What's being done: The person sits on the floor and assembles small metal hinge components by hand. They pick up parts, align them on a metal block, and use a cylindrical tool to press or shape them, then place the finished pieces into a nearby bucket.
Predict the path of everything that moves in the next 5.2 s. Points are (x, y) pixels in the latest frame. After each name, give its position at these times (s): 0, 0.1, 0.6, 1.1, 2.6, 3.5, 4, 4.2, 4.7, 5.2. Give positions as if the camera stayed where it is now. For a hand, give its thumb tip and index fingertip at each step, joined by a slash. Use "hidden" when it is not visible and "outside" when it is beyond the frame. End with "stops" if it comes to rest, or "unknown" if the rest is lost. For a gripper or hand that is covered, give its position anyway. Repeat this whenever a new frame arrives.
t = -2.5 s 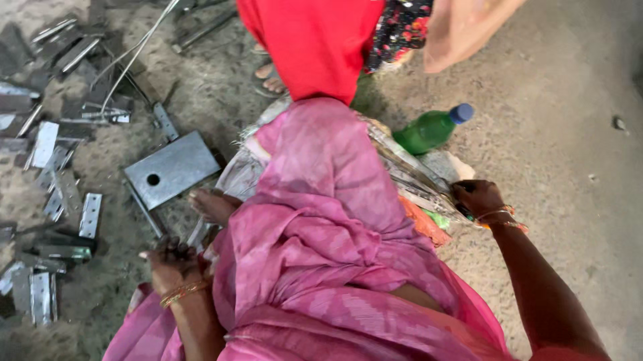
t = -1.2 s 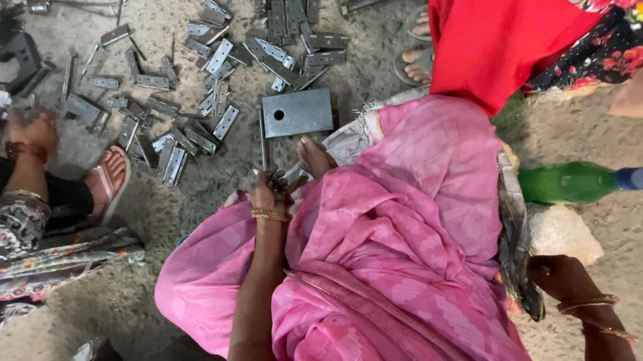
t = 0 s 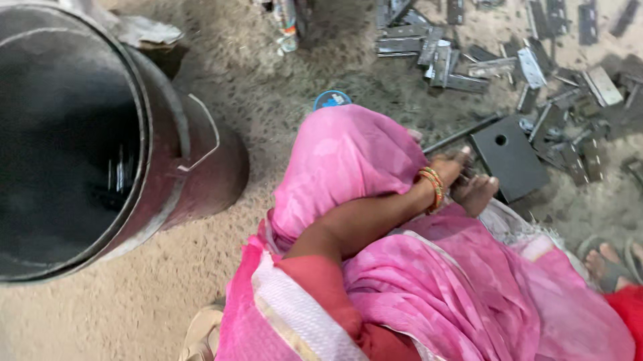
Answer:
brown cloth rag: hidden hidden hidden (304, 171) hidden (487, 179) (478, 163) (490, 156) (506, 182) (467, 158)
left hand: (466, 148)/(469, 167) (471, 148)/(472, 167) (478, 150)/(480, 171) (569, 160)/(594, 178) unknown
right hand: (592, 268)/(585, 257) (596, 242)/(588, 233) (601, 233)/(590, 223) (610, 240)/(595, 229) (571, 273)/(573, 257) (488, 171)/(487, 164) (472, 160)/(494, 157) (487, 147)/(504, 142) (532, 161)/(524, 154) (467, 159)/(474, 154)

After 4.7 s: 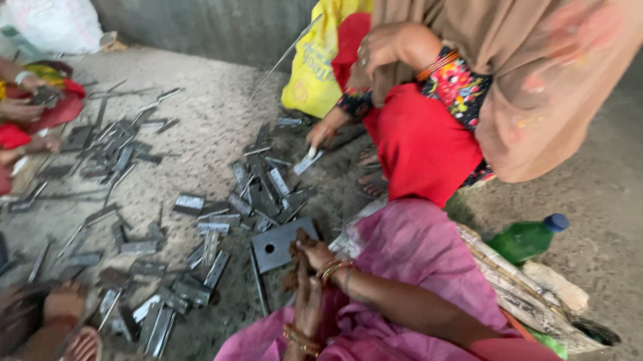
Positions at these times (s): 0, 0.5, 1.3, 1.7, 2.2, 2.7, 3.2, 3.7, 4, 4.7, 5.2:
brown cloth rag: (299, 259) (277, 282) (298, 243) (288, 275) (276, 277) (271, 276) (270, 282) (298, 273) (283, 278) (271, 281) (292, 275)
left hand: (310, 278)/(299, 257) (248, 266)/(237, 258) (300, 255)/(295, 244) (290, 259)/(283, 253) (266, 267)/(270, 259) (283, 264)/(283, 263) (259, 270)/(265, 268) (304, 264)/(301, 252) (285, 265)/(288, 259) (261, 263)/(265, 261) (293, 259)/(291, 250)
right hand: (286, 234)/(281, 236) (277, 284)/(276, 274) (300, 225)/(297, 220) (295, 254)/(281, 266) (280, 283)/(276, 272) (281, 283)/(275, 276) (283, 278)/(272, 280) (299, 246)/(285, 248) (292, 269)/(279, 267) (296, 260)/(277, 266) (321, 232)/(283, 240)

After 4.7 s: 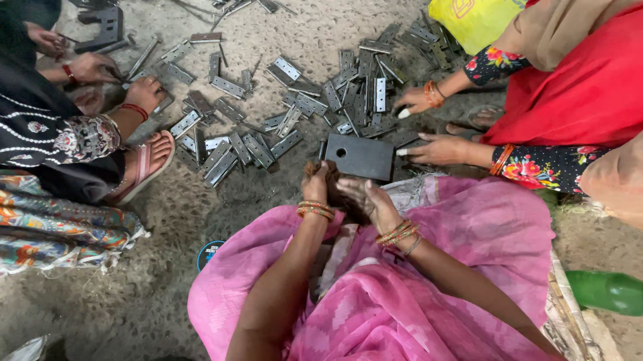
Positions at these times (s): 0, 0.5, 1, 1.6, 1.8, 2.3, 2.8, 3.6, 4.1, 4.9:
brown cloth rag: (330, 183) (356, 189) (332, 182) (337, 175) (322, 169) (336, 173) (360, 166) (388, 153) (371, 156) (371, 163)
left hand: (326, 162)/(330, 162) (360, 175)/(361, 166) (333, 168)/(338, 167) (341, 173)/(336, 161) (328, 161)/(327, 155) (320, 159)/(342, 158) (346, 170)/(365, 162) (403, 180)/(388, 169) (373, 164)/(376, 152) (357, 150)/(353, 147)
right hand: (368, 178)/(343, 173) (412, 166)/(364, 153) (378, 173)/(344, 161) (355, 166)/(339, 164) (341, 184)/(334, 178) (339, 187)/(334, 174) (356, 175)/(354, 178) (390, 149)/(377, 149) (376, 168)/(379, 146) (365, 174)/(367, 152)

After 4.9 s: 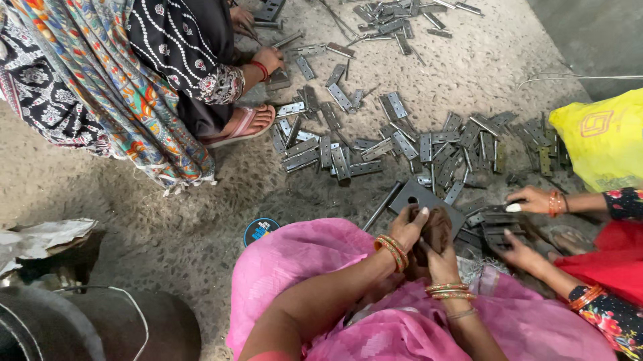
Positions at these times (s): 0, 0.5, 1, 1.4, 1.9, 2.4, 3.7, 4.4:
brown cloth rag: (432, 231) (416, 246) (465, 230) (459, 234) (476, 236) (452, 239) (461, 231) (433, 235)
left hand: (426, 211)/(420, 206) (403, 192)/(398, 189) (447, 239)/(447, 220) (462, 260)/(457, 225) (473, 280)/(466, 237) (461, 273)/(447, 232) (450, 245)/(452, 228) (443, 226)/(433, 223)
right hand: (422, 237)/(433, 218) (409, 255)/(405, 239) (464, 234)/(453, 222) (463, 236)/(439, 235) (478, 236)/(462, 240) (456, 250)/(444, 230) (456, 230)/(456, 222) (468, 239)/(430, 220)

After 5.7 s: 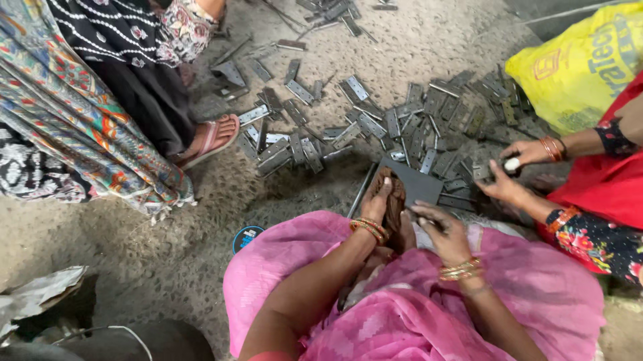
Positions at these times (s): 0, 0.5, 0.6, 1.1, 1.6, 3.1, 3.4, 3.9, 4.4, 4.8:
brown cloth rag: (390, 201) (391, 205) (383, 211) (375, 207) (373, 211) (410, 219) stops
left hand: (389, 180)/(393, 179) (391, 184)/(392, 180) (382, 188)/(385, 193) (389, 187)/(387, 203) (385, 191)/(384, 204) (415, 200)/(417, 205) (415, 202)/(416, 207) (416, 202)/(418, 206) (416, 203)/(416, 208) (416, 205)/(412, 206)
right hand: (422, 221)/(416, 208) (532, 290)/(515, 260) (537, 307)/(517, 277) (537, 306)/(507, 275) (542, 309)/(511, 278) (476, 180)/(452, 182) (465, 190)/(452, 178) (483, 197)/(477, 174) (592, 284)/(543, 259) (585, 287)/(545, 266)

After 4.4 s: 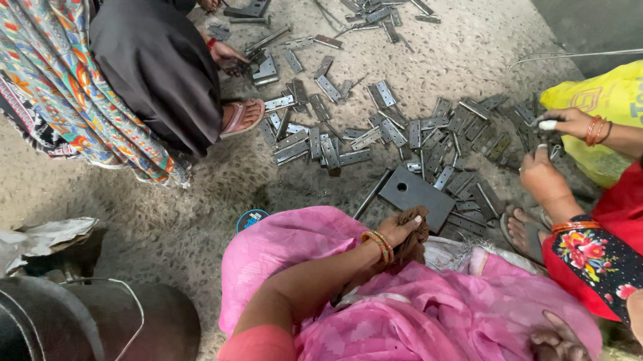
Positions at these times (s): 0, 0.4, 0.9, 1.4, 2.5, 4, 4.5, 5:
brown cloth rag: (412, 233) (411, 232) (396, 225) (360, 209) (367, 205) outside outside outside
left hand: (419, 218)/(419, 223) (419, 220)/(415, 220) (401, 207)/(396, 206) (368, 190)/(364, 186) (375, 203)/(362, 186) (351, 215)/(359, 226) (366, 224)/(374, 233) (369, 226)/(375, 234)
right hand: (584, 332)/(539, 297) (576, 333)/(539, 304) (566, 334)/(536, 309) (565, 351)/(534, 322) (528, 353)/(508, 321) outside outside outside

